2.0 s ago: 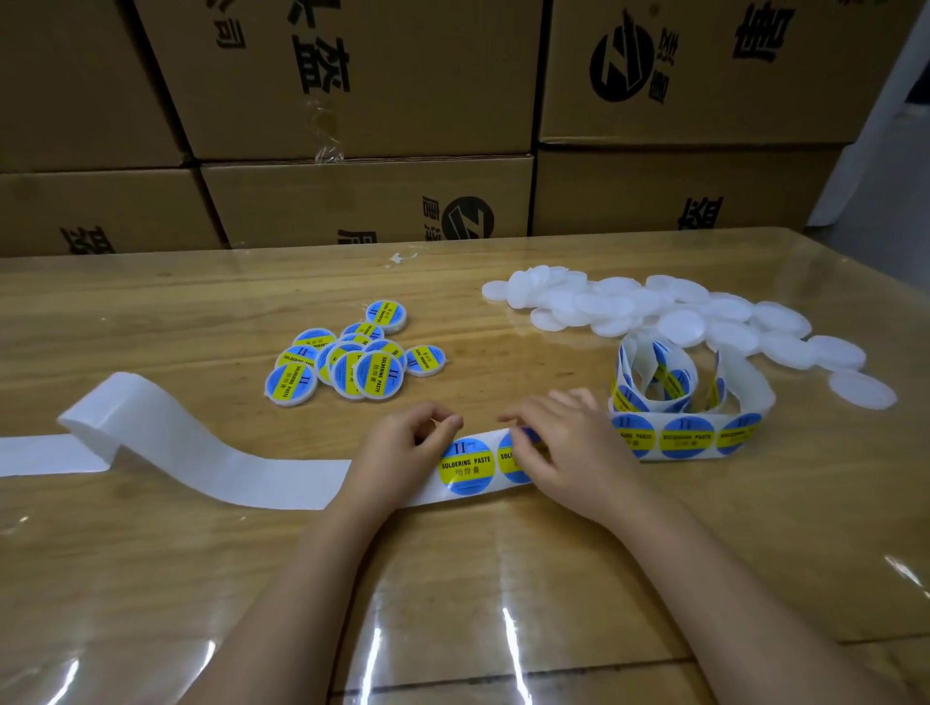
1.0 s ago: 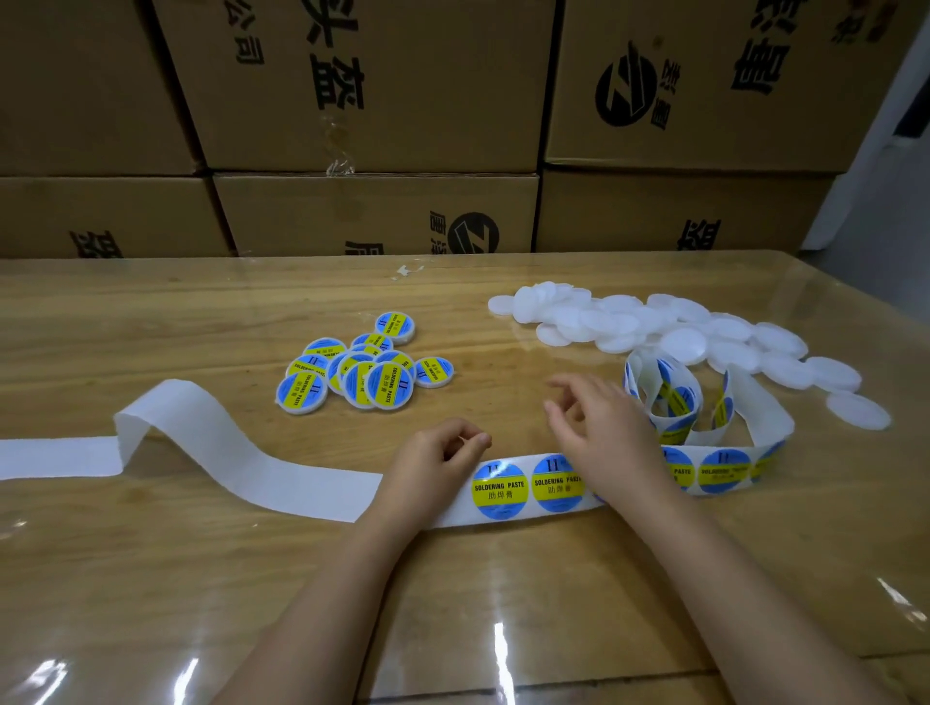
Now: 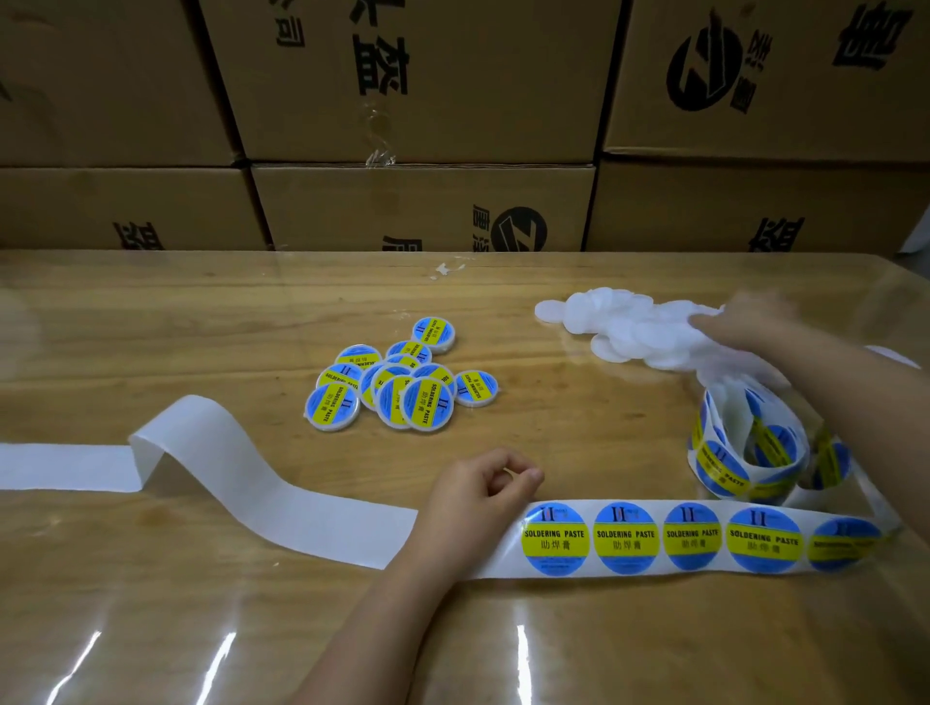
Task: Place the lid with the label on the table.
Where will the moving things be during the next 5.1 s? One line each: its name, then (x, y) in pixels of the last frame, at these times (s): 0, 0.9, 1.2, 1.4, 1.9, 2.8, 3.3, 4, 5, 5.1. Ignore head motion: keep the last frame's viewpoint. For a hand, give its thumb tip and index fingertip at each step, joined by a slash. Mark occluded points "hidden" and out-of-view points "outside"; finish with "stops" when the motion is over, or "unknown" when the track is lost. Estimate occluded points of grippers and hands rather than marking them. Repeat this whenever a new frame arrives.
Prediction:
long strip of round labels: (589, 538) (600, 573) (600, 573) (600, 573) (600, 573) (600, 573) (584, 566) (575, 562) (585, 574) (585, 574)
white round plastic lid: hidden (602, 399) (617, 396) (589, 395) (536, 438) (524, 428) (523, 433) (539, 454) (543, 440) (545, 442)
round blue and yellow sticker: (555, 539) (558, 546) (558, 546) (558, 546) (558, 546) (558, 546) (539, 540) (526, 543) (562, 439) (556, 448)
round blue and yellow sticker: (625, 538) (615, 564) stops
bunch of white plastic lids: (671, 334) (586, 378) (599, 395) stops
left hand: (537, 470)/(536, 489) (537, 470)/(535, 490) (531, 453)/(541, 477) (511, 437)/(527, 462) (514, 445)/(524, 439) (512, 447)/(505, 448) (517, 445)/(507, 471) (529, 464)/(515, 492) (530, 456)/(539, 448) (531, 457)/(541, 449)
right hand: (687, 319)/(725, 317) (579, 415)/(578, 376) (594, 369)/(594, 371) (588, 395)/(574, 388) (570, 469)/(567, 422) (558, 487)/(538, 462) (568, 523)/(517, 471) (539, 521)/(507, 514) (586, 443)/(591, 440) (582, 447)/(586, 444)

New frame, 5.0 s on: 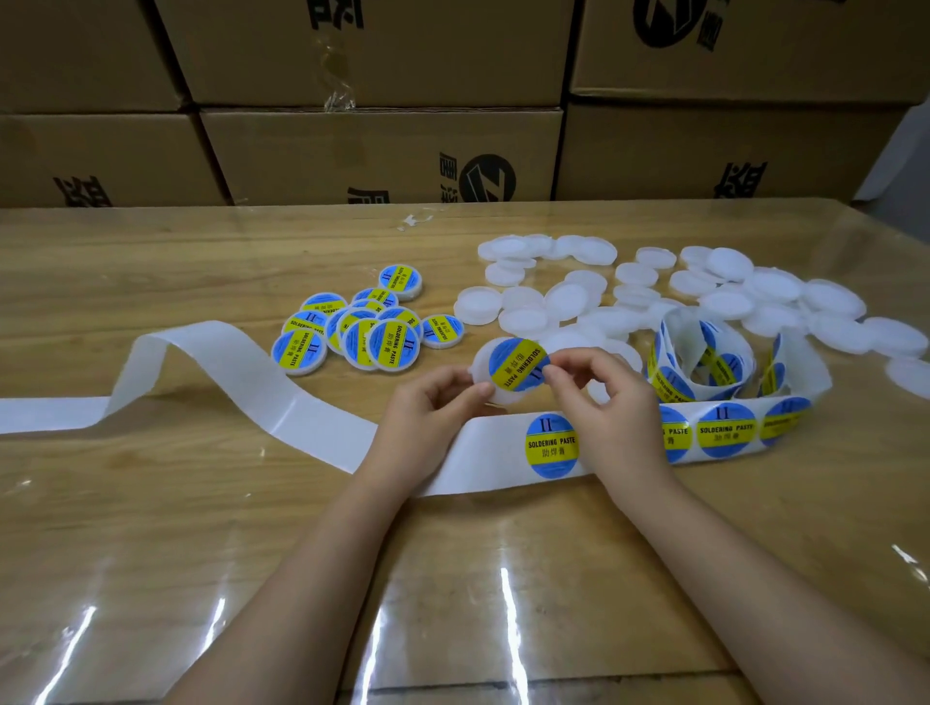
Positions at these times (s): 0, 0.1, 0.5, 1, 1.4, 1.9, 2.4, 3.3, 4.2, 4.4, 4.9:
white round plastic lid: (503, 369) (504, 371) (509, 374) (517, 380) (512, 377) (494, 361) (497, 368) (492, 370) (502, 393) (501, 392) (484, 373)
round blue and yellow sticker: (519, 365) (514, 374) (512, 377) (519, 382) (515, 377) (494, 361) (499, 364) (495, 366) (504, 393) (503, 392) (484, 373)
left hand: (490, 384)/(499, 377) (492, 385)/(501, 378) (495, 389)/(501, 385) (502, 400)/(508, 399) (502, 395)/(507, 396) (472, 369)/(487, 376) (478, 373)/(498, 386) (466, 364)/(493, 383) (478, 373)/(507, 382) (475, 370)/(505, 380) (453, 352)/(490, 362)
right hand: (543, 370)/(547, 364) (539, 373)/(542, 368) (538, 373)/(540, 372) (539, 377)/(541, 380) (533, 374)/(548, 357) (544, 366)/(522, 347) (514, 390)/(485, 372) (507, 395)/(475, 371) (524, 380)/(500, 359) (529, 375)/(504, 355) (536, 375)/(510, 356)

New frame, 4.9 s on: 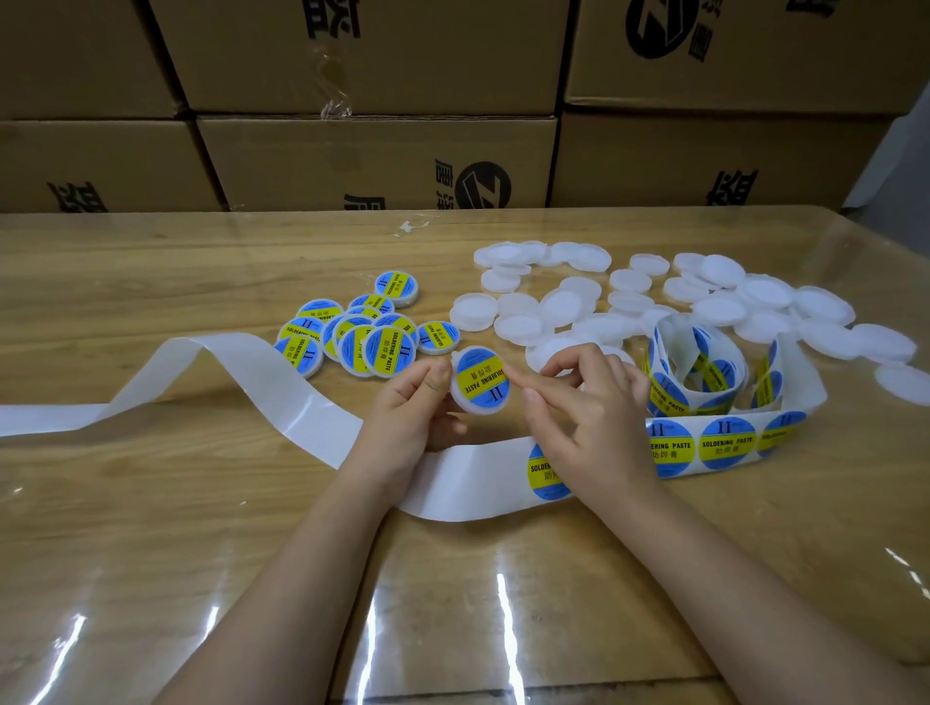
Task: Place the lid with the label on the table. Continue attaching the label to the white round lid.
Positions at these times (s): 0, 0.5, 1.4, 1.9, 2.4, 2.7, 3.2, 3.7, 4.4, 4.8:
white round plastic lid: (480, 379) (476, 366) (493, 378) (487, 373) (404, 377) (368, 373) (377, 356) (385, 361) stops
white round plastic lid: (559, 349) (559, 349) (559, 349) (559, 349) (559, 349) (559, 349) (563, 363) (574, 398) (519, 400) (513, 380)
round blue and yellow sticker: (480, 379) (476, 366) (494, 374) (487, 373) (404, 377) (368, 373) (377, 356) (385, 361) stops
left hand: (449, 359)/(485, 368) (446, 366)/(464, 379) (462, 371)/(481, 393) (470, 381)/(464, 353) (388, 367)/(387, 351) (375, 389)/(361, 352) (417, 393)/(392, 359) (492, 429)/(503, 413) (496, 393)/(502, 364) (492, 389)/(489, 354)
right hand: (531, 381)/(505, 363) (515, 397)/(489, 382) (500, 403)/(468, 380) (522, 385)/(495, 369) (550, 382)/(538, 368) (550, 390)/(547, 376) (543, 396)/(540, 397) (556, 397)/(562, 374) (552, 372)/(530, 360) (528, 387)/(524, 371)

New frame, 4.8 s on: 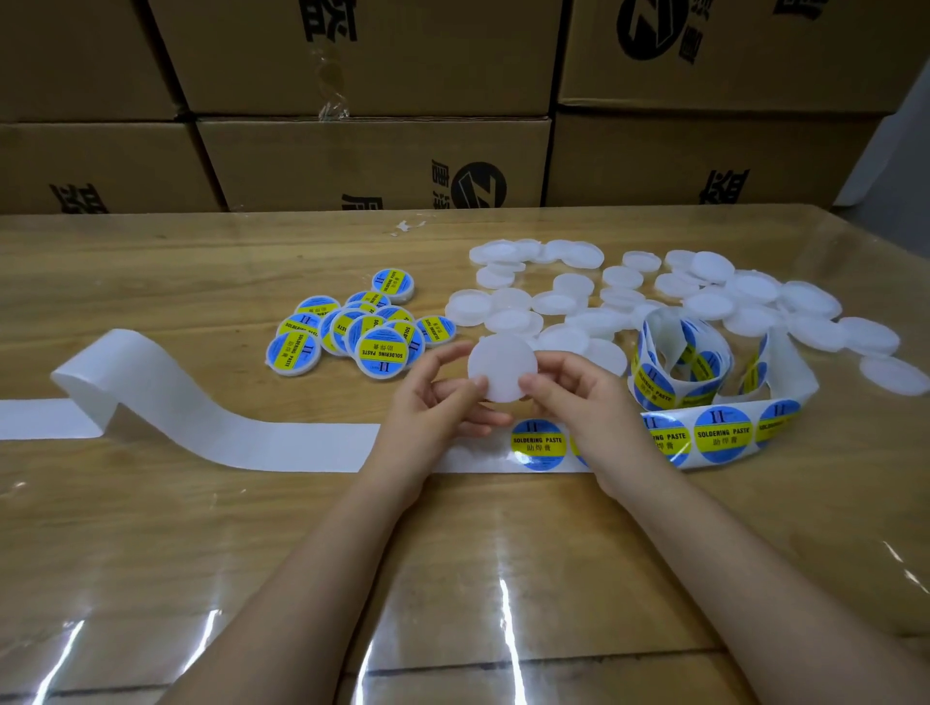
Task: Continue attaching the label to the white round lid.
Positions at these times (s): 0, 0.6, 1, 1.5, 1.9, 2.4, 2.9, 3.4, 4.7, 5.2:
long strip of round labels: (504, 448) (504, 448) (493, 449) (456, 458) (457, 466) (464, 458) (470, 448) (492, 453) stops
white round plastic lid: (503, 368) (493, 364) (470, 355) (492, 379) (498, 391) (495, 389) (488, 387) (486, 367) (505, 374) (512, 376)
round blue and yellow sticker: (538, 445) (538, 445) (524, 447) (483, 450) (481, 453) (492, 458) (505, 449) (513, 366) (509, 378) (516, 377)
left hand: (484, 380)/(481, 346) (477, 380)/(484, 375) (454, 368)/(457, 371) (481, 385)/(479, 395) (476, 415)/(487, 410) (489, 400)/(484, 407) (477, 390)/(476, 400) (471, 381)/(480, 362) (488, 393)/(498, 373) (495, 396)/(505, 379)
right hand: (520, 377)/(515, 362) (542, 375)/(526, 348) (542, 430)/(495, 398) (511, 426)/(475, 413) (508, 431)/(460, 423) (519, 434)/(498, 439) (520, 428)/(514, 420) (537, 365)/(539, 363) (528, 375)/(532, 373) (540, 370)/(539, 373)

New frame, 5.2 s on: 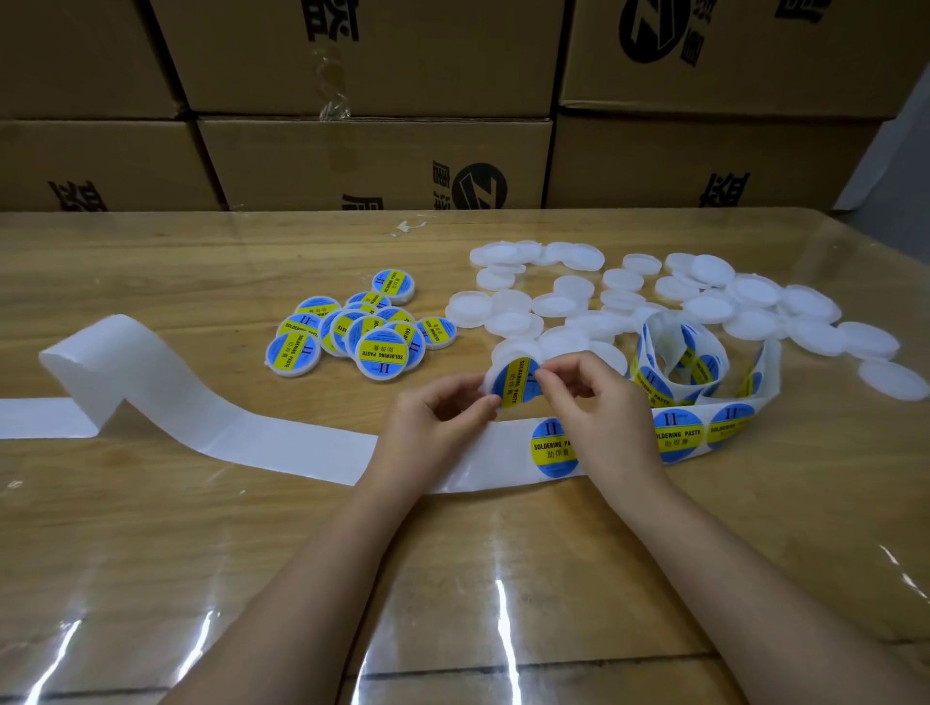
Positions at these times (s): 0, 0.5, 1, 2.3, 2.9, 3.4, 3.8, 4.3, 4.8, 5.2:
white round plastic lid: (513, 379) (505, 368) (497, 367) (504, 388) (485, 368) (498, 389) (474, 365) (501, 390) (503, 397) (457, 377)
round blue and yellow sticker: (517, 381) (507, 368) (499, 366) (506, 385) (488, 368) (499, 389) (476, 364) (503, 390) (503, 397) (457, 377)
left hand: (495, 399)/(506, 382) (484, 385)/(494, 373) (474, 381)/(491, 370) (479, 382)/(501, 398) (454, 361)/(476, 372) (462, 369)/(494, 376) (440, 352)/(471, 348) (471, 368)/(503, 378) (495, 390)/(503, 392) (449, 375)/(456, 364)
right hand: (540, 372)/(540, 376) (559, 358)/(543, 336) (550, 362)/(527, 337) (510, 388)/(485, 360) (539, 372)/(512, 354) (533, 375)/(507, 349) (524, 389)/(495, 370) (507, 389)/(495, 352) (520, 379)/(513, 359) (553, 372)/(540, 354)

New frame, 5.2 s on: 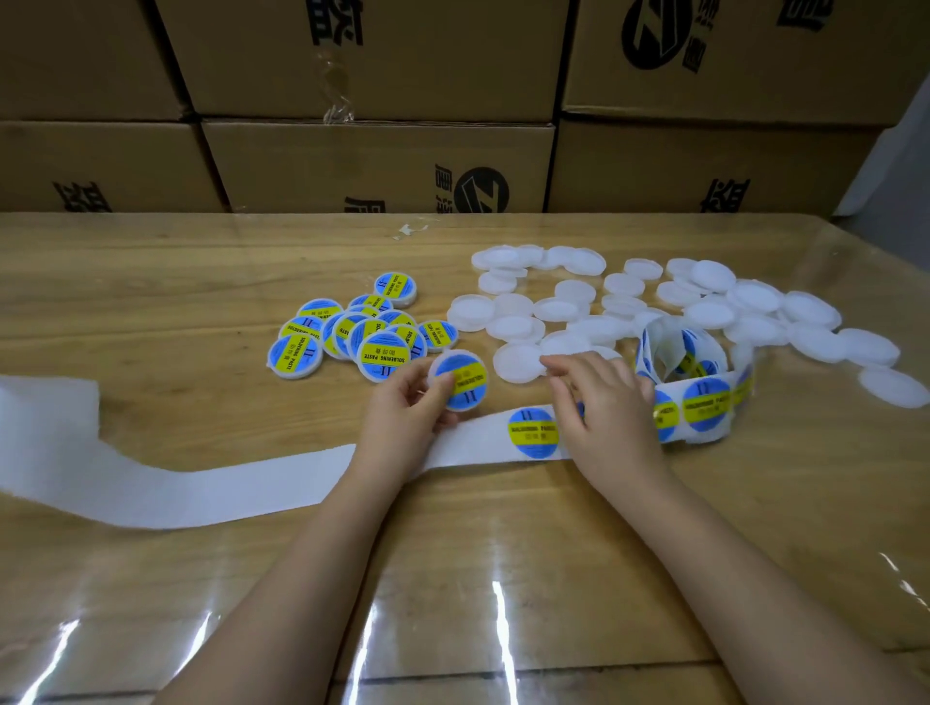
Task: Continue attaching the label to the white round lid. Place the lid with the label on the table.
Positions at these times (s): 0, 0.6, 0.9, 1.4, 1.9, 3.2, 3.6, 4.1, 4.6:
long strip of round labels: (480, 439) (477, 450) (492, 463) (492, 463) (492, 463) (478, 442) (466, 446) (465, 463) (467, 468)
white round plastic lid: (384, 358) (384, 358) (373, 371) (372, 387) stops
white round plastic lid: (459, 381) (440, 373) (433, 365) stops
white round plastic lid: (519, 362) (532, 381) (528, 397) (516, 392) (524, 401) (494, 375) (481, 369) (497, 393) (494, 397)
round blue and yellow sticker: (384, 358) (384, 358) (373, 371) (372, 387) stops
round blue and yellow sticker: (459, 381) (440, 371) (433, 365) stops
left hand: (450, 378)/(458, 367) (444, 402)/(451, 395) (454, 397)/(455, 381) (495, 426)/(509, 402) (493, 407)/(517, 389) (483, 388)/(475, 396) (465, 383)/(451, 388) (487, 401)/(474, 410) (483, 409)/(468, 413)
right hand: (554, 377)/(542, 358) (523, 408)/(516, 406) (535, 398)/(559, 407) (517, 422)/(501, 398) (532, 403)/(522, 363) (517, 434)/(485, 410) (522, 423)/(509, 416) (516, 433)/(478, 411) (509, 442)/(472, 419)

